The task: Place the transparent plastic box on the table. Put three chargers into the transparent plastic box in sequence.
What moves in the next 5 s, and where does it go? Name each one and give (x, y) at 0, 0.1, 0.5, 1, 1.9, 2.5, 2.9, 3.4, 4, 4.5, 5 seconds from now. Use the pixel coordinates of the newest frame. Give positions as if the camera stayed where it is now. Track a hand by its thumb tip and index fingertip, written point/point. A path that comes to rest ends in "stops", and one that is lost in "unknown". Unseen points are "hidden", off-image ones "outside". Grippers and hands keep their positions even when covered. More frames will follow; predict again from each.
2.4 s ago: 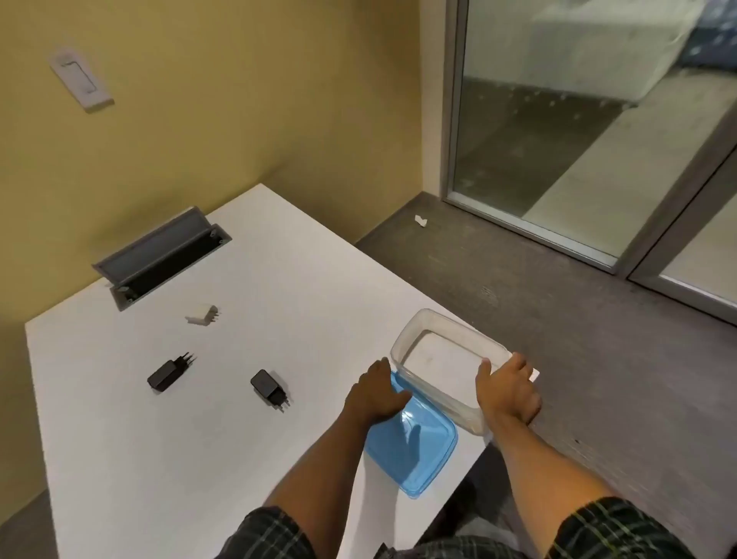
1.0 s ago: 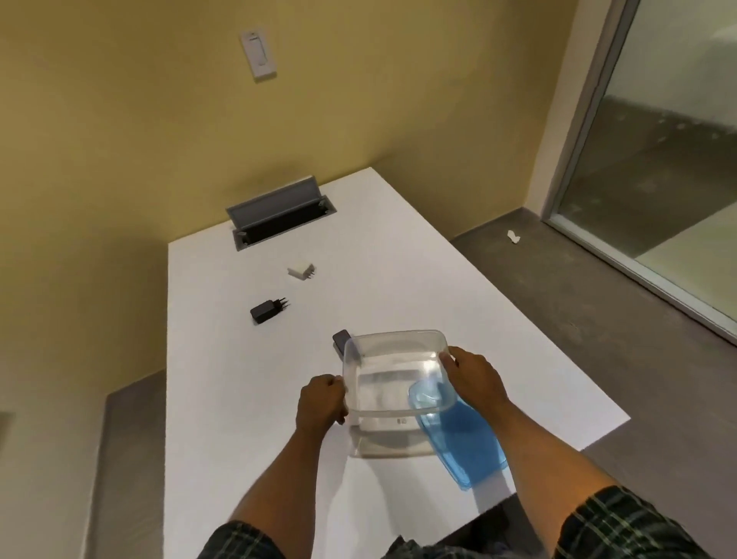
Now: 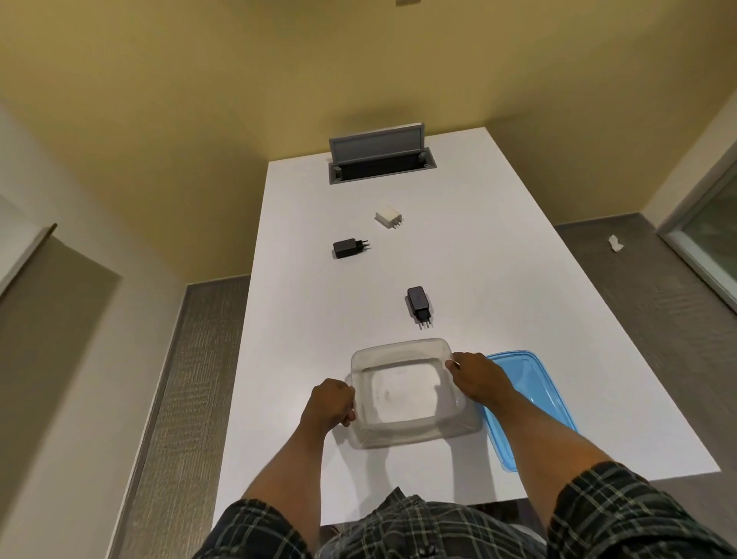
transparent plastic box: (407, 386) (407, 387) (408, 387) (390, 369) stops
black charger: (419, 304) (419, 304) (419, 304) (419, 304) (413, 292) (408, 309) (392, 297) (385, 358) (376, 377) (374, 385) (363, 358)
left hand: (346, 397)/(352, 412) (346, 396)/(351, 411) (344, 371)/(339, 386) (340, 349)/(321, 327) (344, 344)/(326, 328) (343, 351)/(327, 332) (331, 367)/(319, 347) (327, 401)/(311, 380) (329, 416)/(318, 386) (325, 411)/(318, 387) (319, 381)/(314, 361)
right hand: (451, 360)/(455, 368) (451, 361)/(456, 365) (450, 343)/(465, 357) (441, 312)/(437, 304) (447, 323)/(430, 313) (439, 321)/(431, 315) (398, 315)/(408, 302) (387, 370)/(392, 354) (377, 386)/(379, 373) (376, 395)/(382, 381) (366, 368)/(373, 348)

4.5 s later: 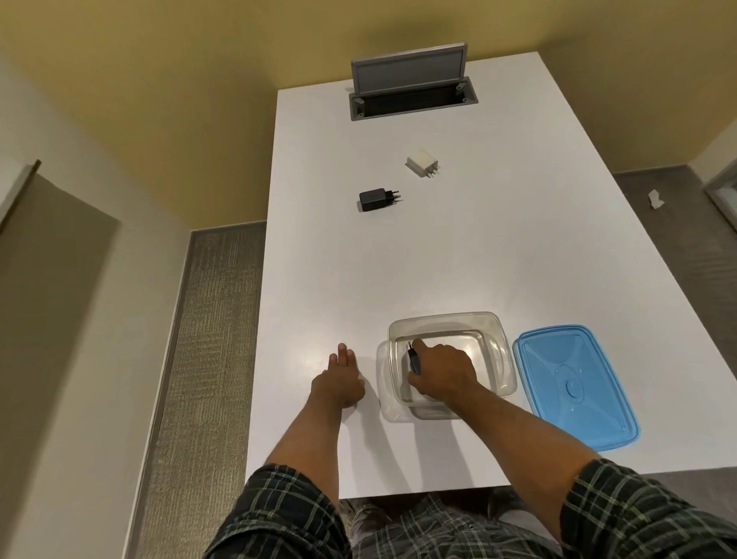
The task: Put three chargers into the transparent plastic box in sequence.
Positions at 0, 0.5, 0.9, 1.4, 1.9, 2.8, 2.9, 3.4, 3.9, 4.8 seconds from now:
black charger: (415, 360) (401, 331) (421, 372) stops
black charger: (375, 199) (375, 199) (375, 199) (375, 199) (375, 199) (380, 210) (382, 219) (385, 243) (435, 295) (446, 364)
left hand: (356, 381)/(347, 354) (348, 348)/(341, 326) (347, 341)/(340, 344) (349, 302)/(339, 278) (354, 279)/(340, 258) (354, 286)/(342, 265) (355, 292)/(343, 271) (359, 334)/(347, 308) (350, 379)/(343, 351) (358, 395)/(349, 364)
right hand: (416, 370)/(421, 353) (402, 339)/(409, 316) (391, 306)/(401, 306) (392, 244)/(396, 242) (380, 206)/(384, 191) (376, 224)/(373, 221) (382, 231)/(377, 230) (389, 248)/(395, 223) (439, 315)/(436, 293) (454, 387)/(462, 366)

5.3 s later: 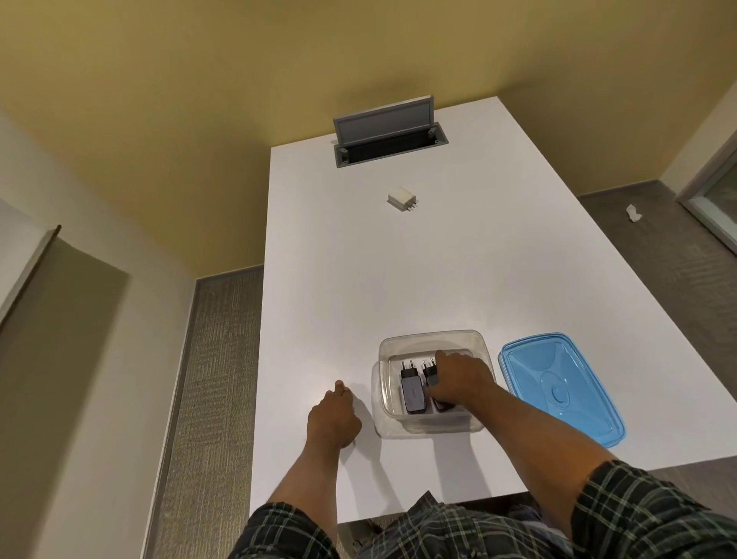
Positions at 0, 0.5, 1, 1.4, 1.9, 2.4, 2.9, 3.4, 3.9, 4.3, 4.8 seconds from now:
white charger: (402, 199) (402, 199) (402, 199) (402, 199) (402, 199) (394, 217) (402, 262) (430, 319) (460, 374) (461, 377) (462, 381)
left hand: (344, 412)/(343, 395) (354, 353)/(350, 325) (363, 298)/(354, 274) (367, 274)/(351, 259) (366, 279)/(351, 262) (364, 280)/(351, 265) (359, 311)/(350, 299) (362, 391)/(347, 373) (374, 410)/(350, 375) stops
right hand: (433, 386)/(442, 366) (427, 309)/(432, 309) (422, 267)/(426, 255) (408, 239)/(411, 217) (387, 214)/(393, 185) (403, 230)/(389, 218) (414, 271)/(402, 253) (448, 327)/(427, 307) (477, 363)/(448, 363) (479, 370)/(460, 381) (469, 375)/(452, 382)

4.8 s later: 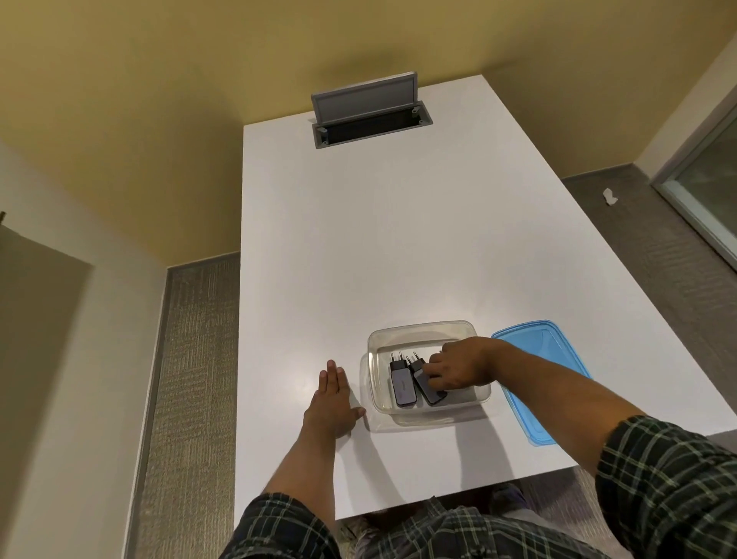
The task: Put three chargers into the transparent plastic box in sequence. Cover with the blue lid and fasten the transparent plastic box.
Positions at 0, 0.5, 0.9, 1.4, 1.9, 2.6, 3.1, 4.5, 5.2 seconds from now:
blue plastic lid: (545, 380) (545, 380) (545, 380) (545, 380) (533, 383) (544, 308) (476, 281) (424, 358) (429, 364)
left hand: (363, 409)/(336, 370) (362, 408)/(336, 369) (349, 346)/(343, 359) (479, 319)/(482, 300) (529, 381)/(513, 360) (542, 270)/(512, 285) (426, 282)/(434, 282) (387, 374)/(368, 344) (395, 416)/(373, 324)
right hand: (458, 366)/(441, 374) (466, 374)/(441, 358) (461, 350)/(454, 346) (553, 325)/(566, 315) (590, 374)/(596, 374) (598, 302)/(603, 305) (513, 310)/(517, 285) (467, 355)/(468, 316) (483, 400)/(471, 309)

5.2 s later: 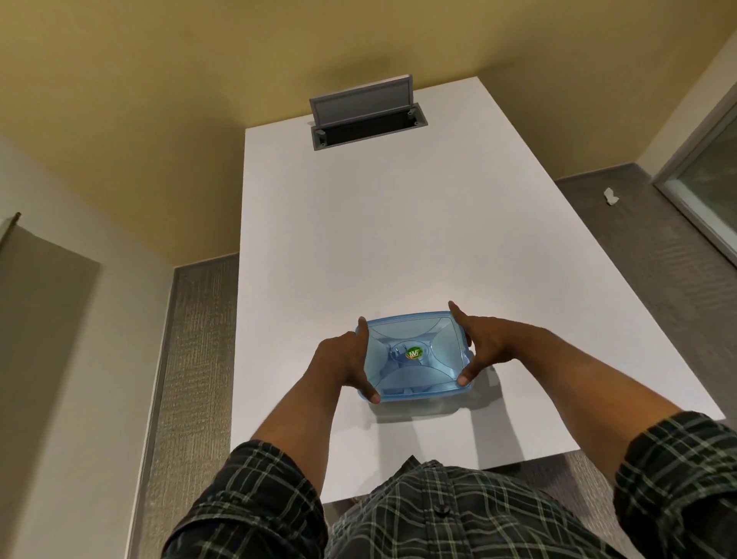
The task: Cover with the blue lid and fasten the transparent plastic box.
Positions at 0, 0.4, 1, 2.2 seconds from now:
left hand: (379, 403)/(362, 317) (381, 402)/(362, 315) (378, 402)/(362, 315) (388, 374)/(348, 293)
right hand: (463, 387)/(455, 302) (461, 389)/(452, 300) (463, 390)/(453, 299) (450, 371)/(446, 284)

